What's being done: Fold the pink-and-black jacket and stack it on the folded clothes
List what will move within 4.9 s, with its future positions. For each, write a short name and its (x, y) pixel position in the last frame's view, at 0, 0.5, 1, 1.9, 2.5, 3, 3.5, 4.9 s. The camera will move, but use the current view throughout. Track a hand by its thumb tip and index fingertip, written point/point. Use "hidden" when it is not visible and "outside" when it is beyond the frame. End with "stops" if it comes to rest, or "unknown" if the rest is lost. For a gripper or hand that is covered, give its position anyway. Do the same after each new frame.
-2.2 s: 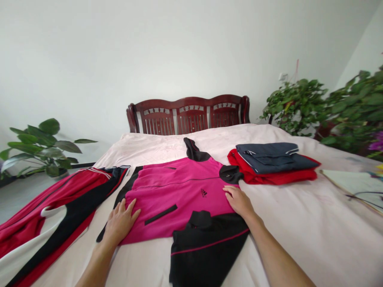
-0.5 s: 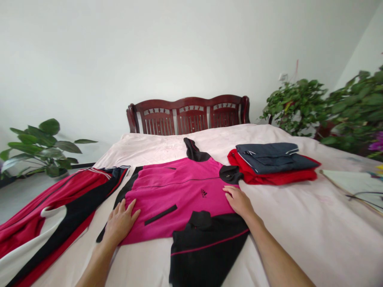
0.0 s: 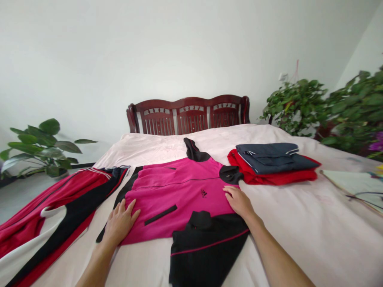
left hand: (137, 210)/(134, 199) (138, 210)/(133, 199) (160, 203)/(164, 199) unknown
right hand: (227, 193)/(222, 189) (227, 193)/(222, 189) (227, 193)/(222, 189) (227, 193)/(222, 190) (227, 192)/(221, 189) (211, 160)/(209, 158) (204, 157)/(205, 155) (176, 155)/(175, 155)

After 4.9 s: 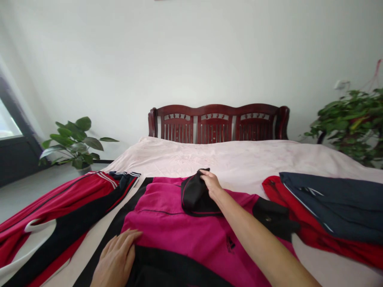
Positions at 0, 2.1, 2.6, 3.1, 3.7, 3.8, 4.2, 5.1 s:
left hand: (132, 245)/(139, 233) (92, 241)/(84, 250) (76, 233)/(81, 230) (115, 192)/(133, 186) (160, 229)/(163, 218) (157, 225)/(159, 217) (139, 225)/(142, 209) (141, 224)/(143, 208)
right hand: (194, 175)/(193, 173) (179, 240)/(174, 240) (141, 286)/(138, 244) (184, 169)/(183, 157) (234, 195)/(233, 190) (240, 194)/(239, 189) (251, 193)/(248, 192) (248, 218)/(247, 205)

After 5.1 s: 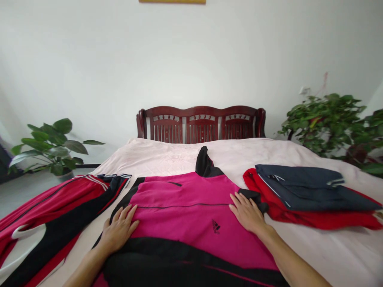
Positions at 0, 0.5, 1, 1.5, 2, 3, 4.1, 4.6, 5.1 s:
left hand: (136, 220)/(136, 206) (104, 228)/(117, 220) (111, 250)/(106, 249) (104, 238)/(103, 242) (136, 230)/(138, 220) (154, 242)/(159, 220) (156, 237)/(160, 222) (156, 237)/(160, 222) (168, 203)/(166, 188)
right hand: (231, 204)/(230, 194) (244, 223)/(239, 213) (228, 274)/(225, 262) (234, 268)/(239, 279) (232, 224)/(231, 231) (217, 170)/(217, 168) (189, 169)/(192, 163) unknown

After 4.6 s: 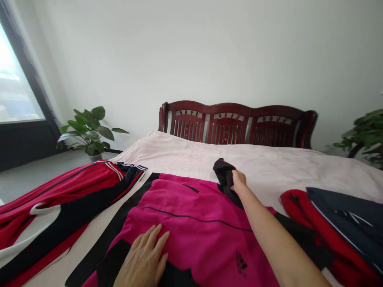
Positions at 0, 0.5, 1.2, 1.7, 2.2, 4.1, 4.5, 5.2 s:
left hand: (163, 252)/(170, 233) (182, 217)/(181, 196) (148, 211)/(156, 203) (151, 207)/(157, 203) (149, 214)/(156, 201) (138, 187)/(133, 184) (143, 189)/(141, 181) (139, 184)/(134, 184)

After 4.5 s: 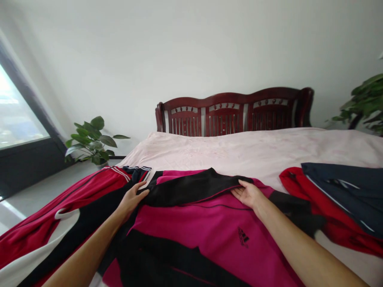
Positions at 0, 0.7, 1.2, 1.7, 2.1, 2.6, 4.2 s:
pink-and-black jacket: (203, 224) (204, 223) (202, 223) (202, 223) (201, 224) (201, 224) (205, 233)
right hand: (238, 182)/(238, 179) (238, 177)/(235, 176) (243, 183)/(241, 177) (252, 185)/(251, 179) (235, 186)/(235, 181) (273, 215)/(269, 203) outside

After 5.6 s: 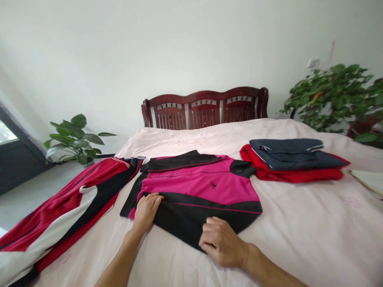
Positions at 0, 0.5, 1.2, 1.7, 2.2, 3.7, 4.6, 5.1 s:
left hand: (159, 198)/(163, 198) (150, 196)/(146, 187) (145, 189)/(144, 184) (147, 249)/(148, 252) (131, 200)/(124, 197) (156, 200)/(156, 189) (160, 200)/(161, 192) (183, 202)/(185, 190)
right hand: (203, 243)/(205, 249) (211, 205)/(211, 195) (213, 211)/(214, 209) (222, 238)/(233, 246) (207, 223)/(205, 220) (206, 228)/(201, 228) (253, 177)/(253, 174) (251, 181)/(253, 173)

